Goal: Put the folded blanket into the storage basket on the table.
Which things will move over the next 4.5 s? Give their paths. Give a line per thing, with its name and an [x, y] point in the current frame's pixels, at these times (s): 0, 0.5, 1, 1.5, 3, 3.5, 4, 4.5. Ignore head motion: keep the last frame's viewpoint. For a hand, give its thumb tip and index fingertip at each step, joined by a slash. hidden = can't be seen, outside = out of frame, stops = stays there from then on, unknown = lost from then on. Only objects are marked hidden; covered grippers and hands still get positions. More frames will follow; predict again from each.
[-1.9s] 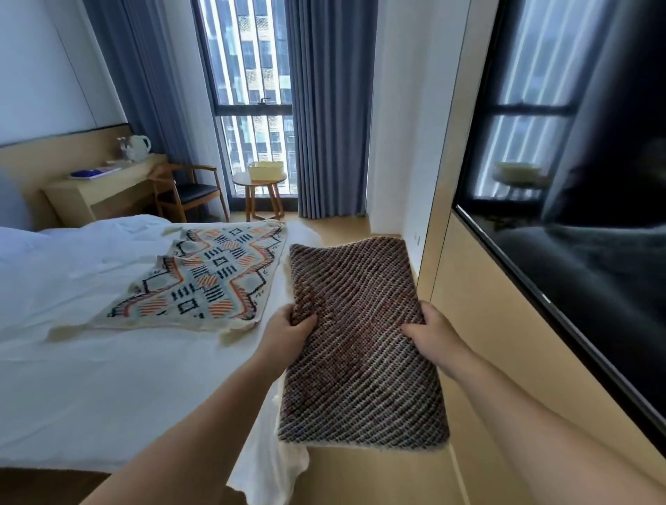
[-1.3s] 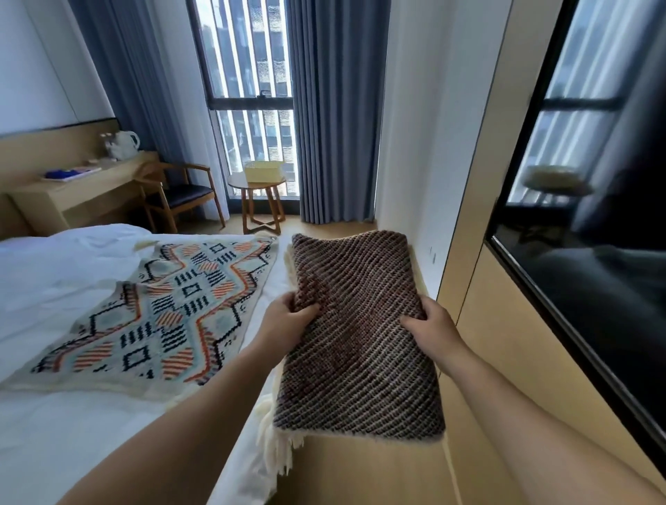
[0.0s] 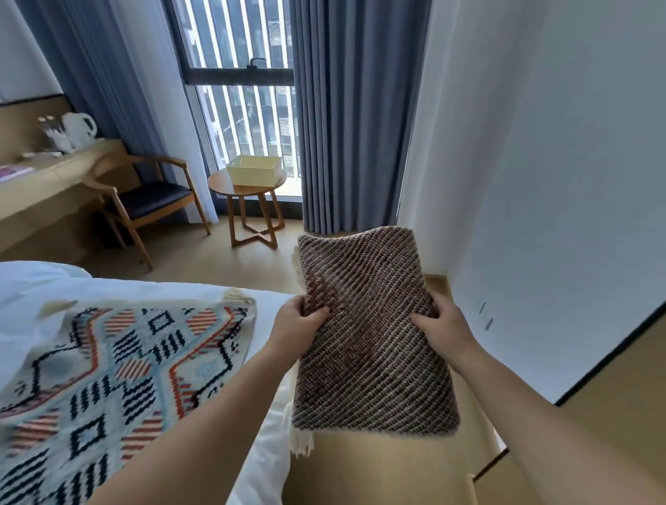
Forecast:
folded knitted blanket with tassels: [368, 328] [385, 229] [375, 194] [346, 164] [290, 121] [268, 115] [253, 128] [256, 159]
left hand: [327, 310]/[325, 303] [354, 227]/[348, 223] [350, 194]/[347, 190] [328, 164]/[324, 162] [277, 123]/[274, 124] [256, 116]/[254, 117] [243, 135]/[241, 138] [251, 168]/[248, 171]
right hand: [409, 314]/[409, 293] [405, 224]/[403, 215] [390, 190]/[389, 183] [360, 162]/[360, 158] [297, 120]/[295, 117] [273, 115]/[271, 113] [258, 129]/[255, 126] [258, 158]/[254, 158]

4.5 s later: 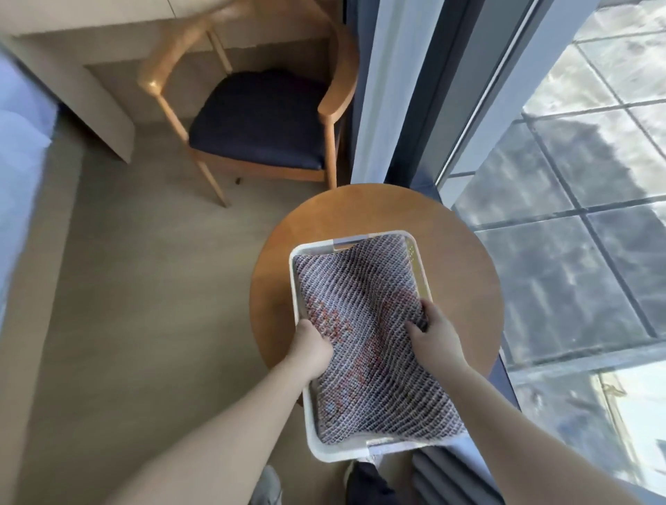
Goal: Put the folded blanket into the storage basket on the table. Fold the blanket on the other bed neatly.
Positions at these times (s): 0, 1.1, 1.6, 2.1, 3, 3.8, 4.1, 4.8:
left hand: [323, 337]/[314, 329] [348, 353]/[330, 328] [342, 335]/[333, 305] [15, 426]/[27, 379] unknown
right hand: [410, 321]/[417, 296] [376, 362]/[389, 330] [374, 347]/[382, 327] [185, 390]/[201, 385] unknown

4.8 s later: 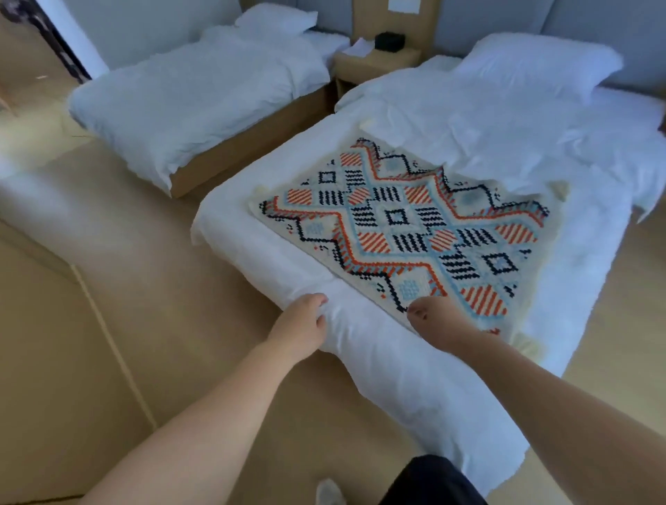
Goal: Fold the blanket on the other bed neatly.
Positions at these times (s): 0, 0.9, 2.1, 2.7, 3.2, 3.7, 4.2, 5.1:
geometric patterned blanket with tassels: [414, 229] [414, 229] [420, 247] [426, 249] [425, 262] [396, 237] [384, 257] [381, 263]
left hand: [323, 313]/[325, 295] [435, 219]/[440, 207] [482, 227]/[488, 214] [485, 206]/[503, 182] [485, 210]/[483, 211] [441, 223]/[437, 229] [409, 284]/[410, 288] [392, 314]/[403, 307]
right hand: [415, 315]/[411, 330] [478, 259]/[481, 250] [549, 211]/[552, 206] [567, 243]/[562, 240] [565, 259]/[559, 256] [547, 289]/[530, 286] [544, 380]/[531, 368] [508, 381]/[503, 365]

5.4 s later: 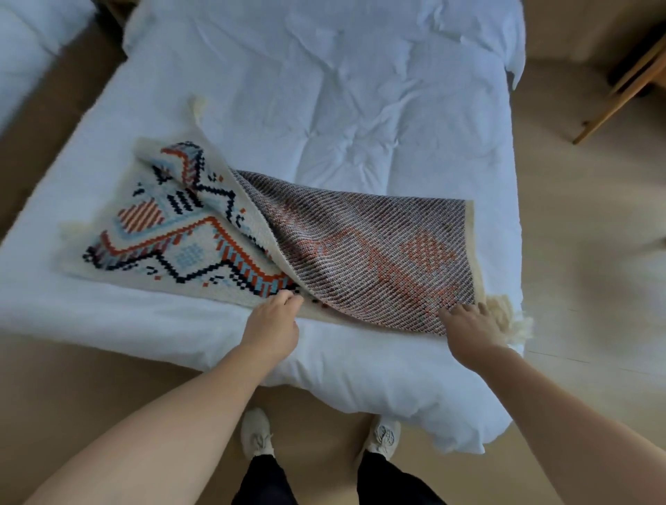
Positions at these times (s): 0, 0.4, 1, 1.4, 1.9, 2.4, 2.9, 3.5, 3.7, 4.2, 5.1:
geometric patterned blanket with tassels: [286, 250] [286, 250] [286, 250] [286, 250] [249, 249] [256, 247] [253, 246] [269, 245] [272, 243] [290, 246] [297, 261]
left hand: [287, 316]/[297, 293] [114, 306]/[132, 278] [32, 262]/[53, 246] [52, 222]/[71, 212] [135, 173]/[148, 165] [162, 151]/[188, 142] [113, 194]/[107, 198] [72, 249]/[79, 250] [82, 244]/[77, 241] [73, 251]/[60, 256] [182, 292]/[200, 276]
right hand: [457, 327]/[441, 316] [277, 287]/[273, 281] [187, 235]/[187, 233] [184, 196]/[182, 198] [220, 174]/[224, 170] [186, 194]/[182, 189] [163, 227]/[161, 221] [144, 281]/[142, 282] [148, 287]/[145, 288] [144, 290]/[147, 287] [238, 310]/[245, 289]

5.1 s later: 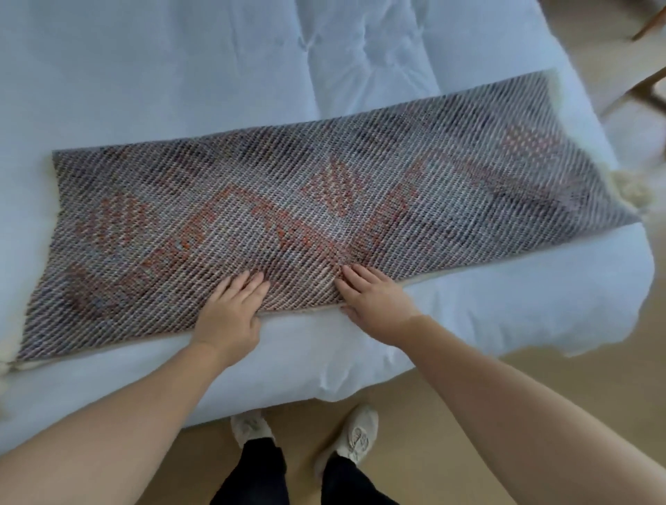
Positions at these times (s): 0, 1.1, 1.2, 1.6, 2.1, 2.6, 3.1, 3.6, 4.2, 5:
geometric patterned blanket with tassels: [328, 213] [328, 213] [328, 213] [328, 213] [356, 229] [344, 226] [355, 189] [324, 212] [294, 238] [242, 211]
left hand: [254, 309]/[263, 278] [408, 190]/[381, 163] [433, 192]/[404, 165] [586, 191]/[541, 172] [597, 184]/[558, 155] [615, 158]/[566, 133] [655, 164]/[650, 146] [581, 260]/[612, 236] [293, 406]/[320, 409] outside
right hand: [346, 300]/[336, 271] [409, 158]/[414, 130] [426, 150]/[429, 123] [512, 123]/[506, 98] [537, 103]/[533, 77] [588, 37]/[572, 33] outside outside outside outside

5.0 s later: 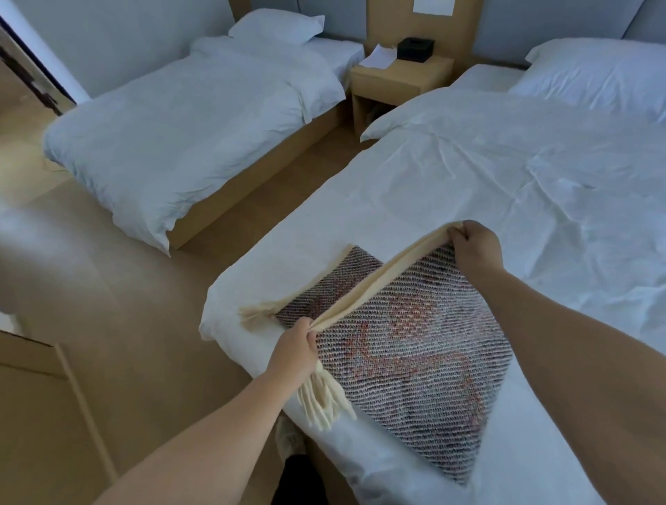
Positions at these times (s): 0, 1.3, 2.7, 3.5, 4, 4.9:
geometric patterned blanket with tassels: [406, 349] [340, 318] [375, 324] [382, 332] [352, 310] [345, 308]
left hand: [313, 329]/[315, 336] [282, 312]/[292, 291] [421, 343]/[423, 320] [406, 388]/[409, 366] [353, 319]/[354, 310] [300, 288]/[304, 282]
right hand: [456, 230]/[457, 245] [359, 243]/[367, 243] [442, 364]/[468, 360] [460, 351]/[468, 349] [388, 285]/[401, 281] [335, 252]/[354, 252]

